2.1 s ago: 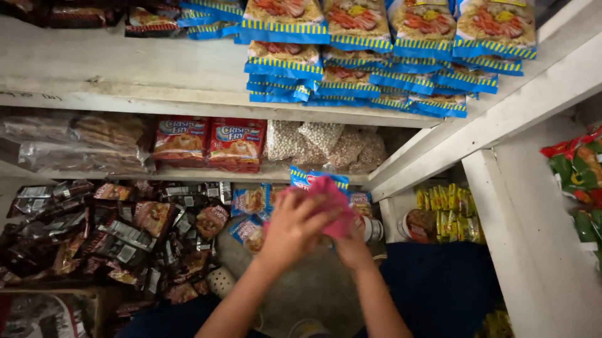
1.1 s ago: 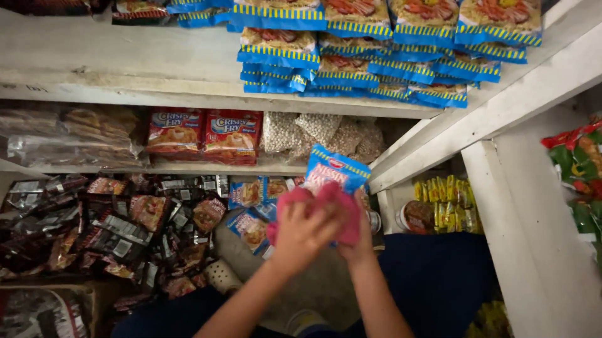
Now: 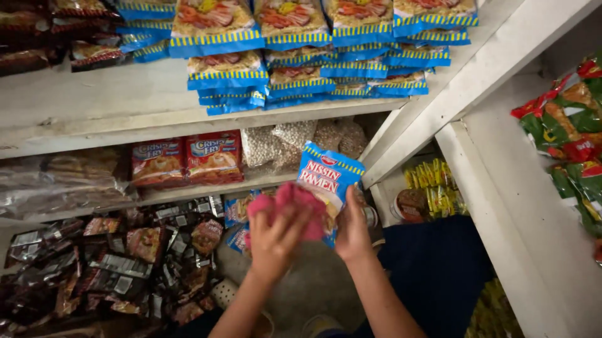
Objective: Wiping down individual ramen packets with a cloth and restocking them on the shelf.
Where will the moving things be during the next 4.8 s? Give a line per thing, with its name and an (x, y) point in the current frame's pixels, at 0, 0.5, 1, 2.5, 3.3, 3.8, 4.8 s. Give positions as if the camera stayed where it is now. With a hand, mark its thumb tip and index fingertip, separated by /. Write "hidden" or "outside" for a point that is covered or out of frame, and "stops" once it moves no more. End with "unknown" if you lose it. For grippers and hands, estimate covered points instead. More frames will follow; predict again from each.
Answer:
pink cloth: (292, 210) (264, 197) (265, 197) (247, 217) stops
blue Nissin ramen packet: (325, 191) (307, 211) (306, 212) (316, 199) outside outside outside
left hand: (303, 235)/(315, 214) (277, 217)/(283, 197) (275, 217)/(283, 193) (292, 204)/(292, 192) outside outside outside
right hand: (353, 188)/(324, 180) (329, 197)/(307, 192) (328, 198)/(306, 195) (322, 205)/(313, 195) (441, 9)/outside outside outside

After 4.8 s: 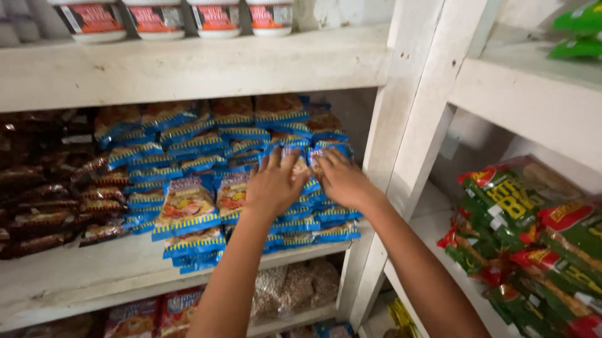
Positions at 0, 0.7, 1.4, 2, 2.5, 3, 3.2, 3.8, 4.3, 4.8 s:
blue Nissin ramen packet: (291, 167) (292, 195) stops
left hand: (309, 174)/(296, 148) (288, 272)/(274, 255) outside outside outside outside outside outside outside outside
right hand: (321, 175)/(318, 155) (334, 214)/(334, 204) outside outside outside outside outside outside outside outside

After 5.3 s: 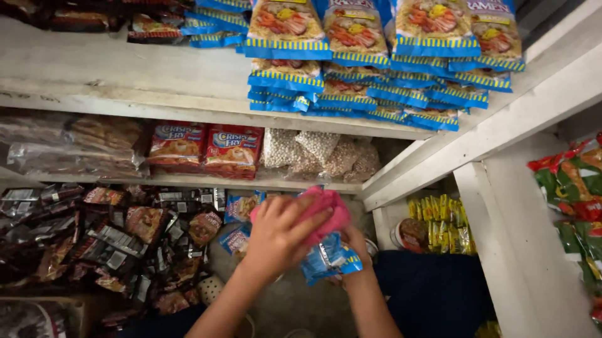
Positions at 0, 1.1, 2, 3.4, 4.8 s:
pink cloth: (315, 212) (328, 234) (337, 249) (301, 214) (286, 238)
blue Nissin ramen packet: (327, 242) (324, 209) (328, 208) (322, 240) (334, 204)
left hand: (311, 234)/(321, 208) (321, 251)/(339, 228) (333, 268)/(353, 251) (307, 238)/(315, 215) (282, 215)/(278, 200)
right hand: (343, 218)/(325, 209) (348, 205)/(328, 200) (355, 202)/(332, 193) (337, 215)/(316, 211) (354, 210)/(337, 195)

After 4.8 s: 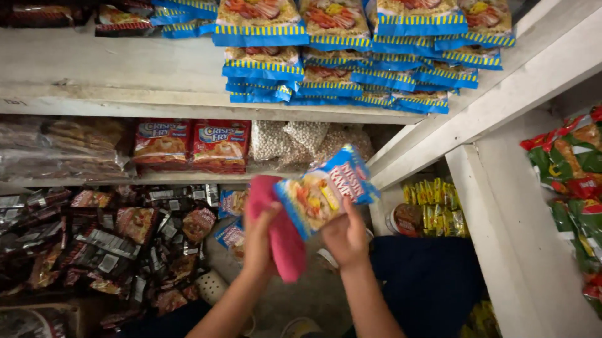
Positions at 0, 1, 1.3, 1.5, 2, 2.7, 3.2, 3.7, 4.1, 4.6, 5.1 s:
pink cloth: (277, 228) (270, 196) (308, 226) (274, 194) (278, 195) (312, 228) (304, 237) (307, 236) (304, 232) (299, 220) (301, 226)
blue Nissin ramen packet: (325, 192) (306, 209) (301, 205) (304, 211) (319, 198) (331, 190) (336, 191) (318, 196) (313, 199) stops
left hand: (271, 206)/(267, 190) (286, 219)/(291, 196) (308, 239)/(320, 221) (289, 214)/(289, 192) (289, 216)/(290, 195) (312, 244)/(322, 227) (304, 254)/(316, 242) (311, 253)/(326, 240) (305, 251)/(317, 237) (302, 239)/(313, 222) (301, 240)/(312, 227)
right hand: (346, 197)/(328, 182) (306, 227)/(306, 215) (310, 237)/(321, 215) (304, 227)/(303, 214) (353, 204)/(328, 187) (373, 194)/(347, 179) (377, 191)/(350, 176) (354, 195)/(327, 189) (345, 198)/(321, 193) (342, 199)/(316, 195) (337, 200)/(310, 199)

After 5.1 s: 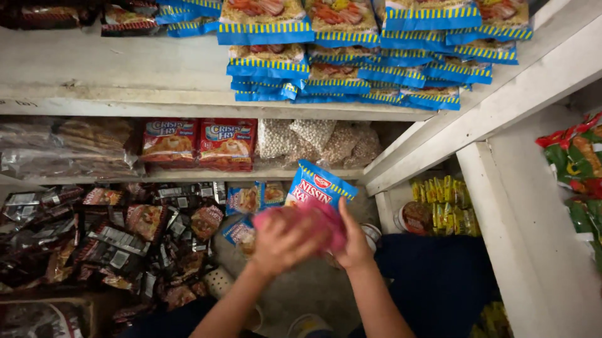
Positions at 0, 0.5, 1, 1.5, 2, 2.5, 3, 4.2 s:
pink cloth: (309, 225) (305, 218) (292, 206) (291, 201) (279, 191) (310, 217) (310, 222) (287, 201)
left hand: (308, 239)/(319, 227) (306, 232)/(315, 216) (300, 224)/(308, 204) (299, 220)/(300, 199) (284, 207)/(281, 185) (317, 238)/(322, 213) (319, 250)/(331, 221) (295, 227)/(298, 203)
right hand: (345, 200)/(317, 198) (341, 204)/(316, 198) (342, 201)/(317, 191) (341, 202)/(317, 192) (347, 199)/(320, 185) (345, 198)/(317, 192) (345, 207)/(318, 202) (357, 196)/(329, 186)

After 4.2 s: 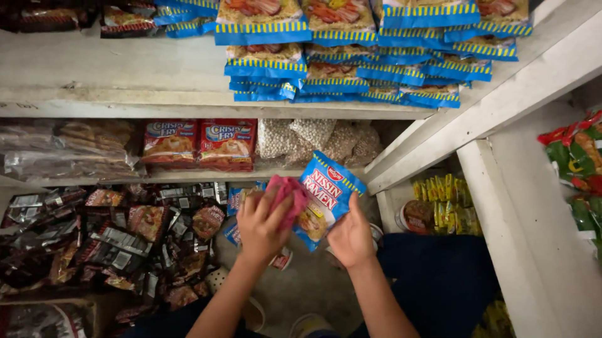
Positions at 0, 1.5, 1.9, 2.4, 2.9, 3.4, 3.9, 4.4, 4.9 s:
pink cloth: (286, 198) (286, 197) (307, 218) (305, 213) (293, 202) (278, 191) (273, 190) (279, 192) (282, 193)
blue Nissin ramen packet: (321, 199) (327, 196) (332, 189) (329, 191) (311, 208) (301, 212) (300, 212) (303, 210) (308, 206)
left hand: (295, 224)/(297, 200) (296, 223)/(300, 203) (312, 241)/(321, 223) (308, 233)/(317, 215) (302, 225)/(305, 200) (288, 210)/(289, 187) (285, 209)/(283, 187) (287, 212)/(287, 187) (294, 213)/(292, 189)
right hand: (356, 192)/(328, 182) (367, 189)/(338, 176) (370, 188)/(341, 178) (365, 190)/(336, 179) (341, 202)/(315, 194) (329, 205)/(304, 197) (328, 206)/(303, 199) (332, 205)/(305, 196) (336, 200)/(310, 191)

